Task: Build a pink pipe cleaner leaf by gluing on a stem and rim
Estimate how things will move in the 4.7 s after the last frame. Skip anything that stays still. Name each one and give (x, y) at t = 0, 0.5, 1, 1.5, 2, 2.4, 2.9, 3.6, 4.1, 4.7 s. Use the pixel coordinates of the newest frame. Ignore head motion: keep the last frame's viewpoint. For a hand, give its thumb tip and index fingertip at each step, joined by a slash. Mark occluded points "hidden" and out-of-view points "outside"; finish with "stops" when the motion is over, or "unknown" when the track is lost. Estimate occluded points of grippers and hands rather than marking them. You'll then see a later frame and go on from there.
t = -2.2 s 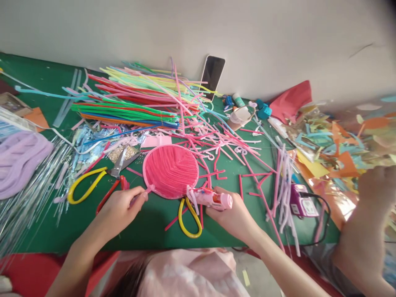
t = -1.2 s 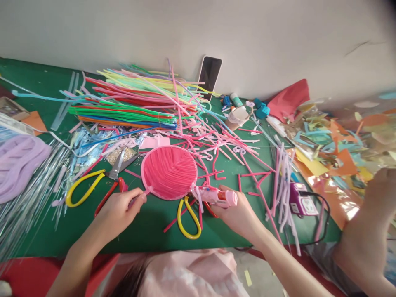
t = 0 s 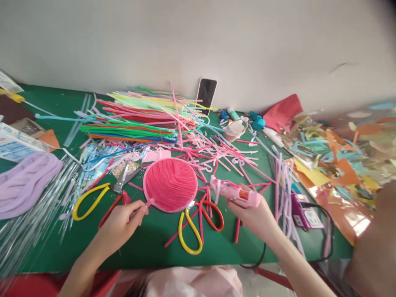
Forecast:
pink pipe cleaner leaf: (171, 185) (148, 182) (183, 191) (184, 186) stops
light pink pipe cleaner: (178, 116) (178, 116) (178, 116) (173, 113) (172, 119) (197, 175) (185, 223) (177, 225) (173, 225) (177, 219)
left hand: (149, 207)/(144, 219) (122, 211)/(117, 226) (155, 193)/(146, 207) (136, 184)/(144, 183) (123, 166)/(128, 159) (117, 179)/(123, 173) (142, 211)/(147, 192) (162, 212)/(163, 187) (162, 212)/(164, 187) (161, 228)/(165, 199)
right hand: (228, 200)/(234, 200) (233, 204)/(238, 200) (210, 137)/(207, 144) (171, 119)/(173, 120) (188, 143)/(187, 141) (229, 193)/(228, 194) (215, 262)/(214, 268) (208, 263)/(206, 268) (212, 265)/(197, 253) (217, 245)/(203, 235)

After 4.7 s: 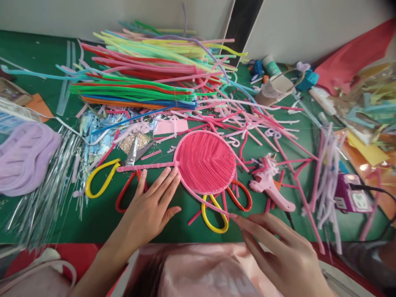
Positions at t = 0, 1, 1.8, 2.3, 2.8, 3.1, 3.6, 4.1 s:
light pink pipe cleaner: (201, 200) (204, 193) (205, 190) (206, 190) (208, 188) stops
left hand: (180, 206)/(184, 177) (179, 218)/(187, 186) (190, 231)/(198, 194) (197, 234)/(207, 200) (202, 230)/(210, 200) (204, 232)/(212, 198) (175, 202)/(179, 177) (172, 195)/(181, 171)
right hand: (249, 229)/(233, 218) (249, 206)/(235, 201) (249, 196)/(233, 192) (246, 191)/(230, 187) (258, 187)/(236, 185) (255, 184)/(239, 181) stops

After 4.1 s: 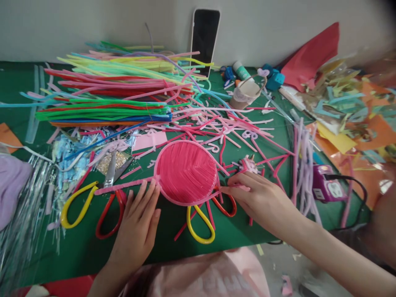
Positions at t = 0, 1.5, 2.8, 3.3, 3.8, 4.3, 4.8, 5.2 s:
light pink pipe cleaner: (188, 205) (190, 204) (196, 203) (203, 198) (197, 201) (203, 199) (202, 199) (200, 200)
left hand: (157, 211)/(162, 187) (161, 215)/(167, 191) (191, 246)/(195, 205) (207, 233)/(208, 199) (179, 201)/(186, 192) (202, 227)/(205, 201) (203, 227)/(205, 201) (180, 179)/(194, 167)
right hand: (233, 189)/(220, 188) (227, 184)/(220, 185) (225, 176)/(225, 174) (223, 172)/(222, 170) (222, 172)/(222, 170) (220, 169)/(217, 166) (219, 164)/(213, 161) (221, 161)/(210, 158)

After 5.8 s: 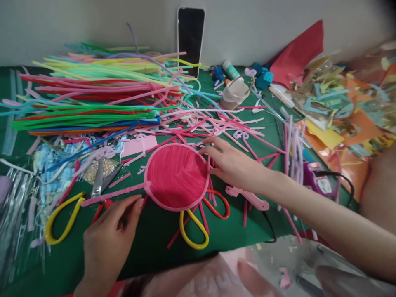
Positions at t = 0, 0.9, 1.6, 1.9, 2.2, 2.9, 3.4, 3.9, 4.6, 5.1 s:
pink pipe cleaner leaf: (177, 177) (174, 171) (172, 160) (171, 161) (148, 148) (159, 174) (160, 166) (156, 120) (159, 116) (157, 108)
light pink pipe cleaner: (192, 207) (192, 202) (195, 198) (192, 196) (187, 190) (168, 169) hidden hidden (178, 142) (181, 134)
left hand: (141, 204)/(138, 199) (140, 193)/(137, 198) (143, 193)/(137, 196) (144, 191)/(138, 194) (135, 183)/(133, 179) (138, 194)/(135, 191) (144, 187)/(145, 185) (129, 168)/(129, 173) (119, 159)/(123, 164) (121, 150)/(124, 155)
right hand: (213, 163)/(199, 157) (212, 169)/(212, 161) (224, 142)/(216, 137) (247, 132)/(232, 127) (238, 132)/(251, 90) (241, 150)/(244, 128) (241, 126)/(236, 119) (224, 89)/(212, 129) (194, 86)/(208, 132) (169, 124)/(174, 151)

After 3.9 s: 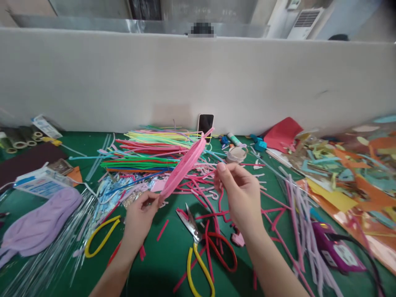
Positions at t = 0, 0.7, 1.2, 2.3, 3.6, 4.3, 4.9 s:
pink pipe cleaner leaf: (183, 168) (187, 168) (187, 164) (186, 168) (166, 172) stops
light pink pipe cleaner: hidden (197, 184) (199, 180) (200, 190) (204, 178) stops
left hand: (162, 198)/(160, 202) (160, 190)/(160, 194) (165, 184)/(163, 188) (165, 186)/(163, 192) (178, 192)/(179, 194) (176, 191)/(180, 207) (177, 190)/(181, 200)
right hand: (218, 164)/(215, 179) (207, 158)/(215, 180) (194, 173)/(193, 189) (194, 193)/(191, 196) (197, 188)/(197, 199) (193, 195)/(192, 197) (188, 201)/(189, 205)

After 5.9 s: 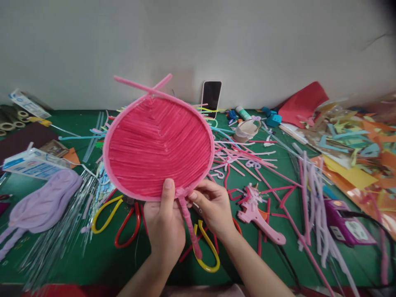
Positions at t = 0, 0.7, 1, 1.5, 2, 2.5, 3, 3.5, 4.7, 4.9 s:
pink pipe cleaner leaf: (159, 148) (161, 148) (155, 146) (155, 143) (161, 138) (161, 137) stops
pink hot glue gun: (256, 215) (256, 215) (256, 215) (266, 207) (253, 205) (229, 200) (230, 201) (233, 199) stops
light pink pipe cleaner: (213, 151) (213, 151) (206, 148) (197, 144) (207, 140) stops
left hand: (174, 175)/(181, 179) (172, 176)/(182, 186) (169, 173)/(179, 182) (166, 165)/(174, 165) (176, 164)/(184, 177) (176, 166)/(184, 174) (175, 167)/(185, 178) (176, 169)/(181, 173) (176, 171)/(179, 169) (176, 171)/(177, 167)
right hand: (185, 194)/(189, 192) (182, 192)/(183, 190) (213, 191)/(208, 189) (266, 217)/(272, 209) unknown

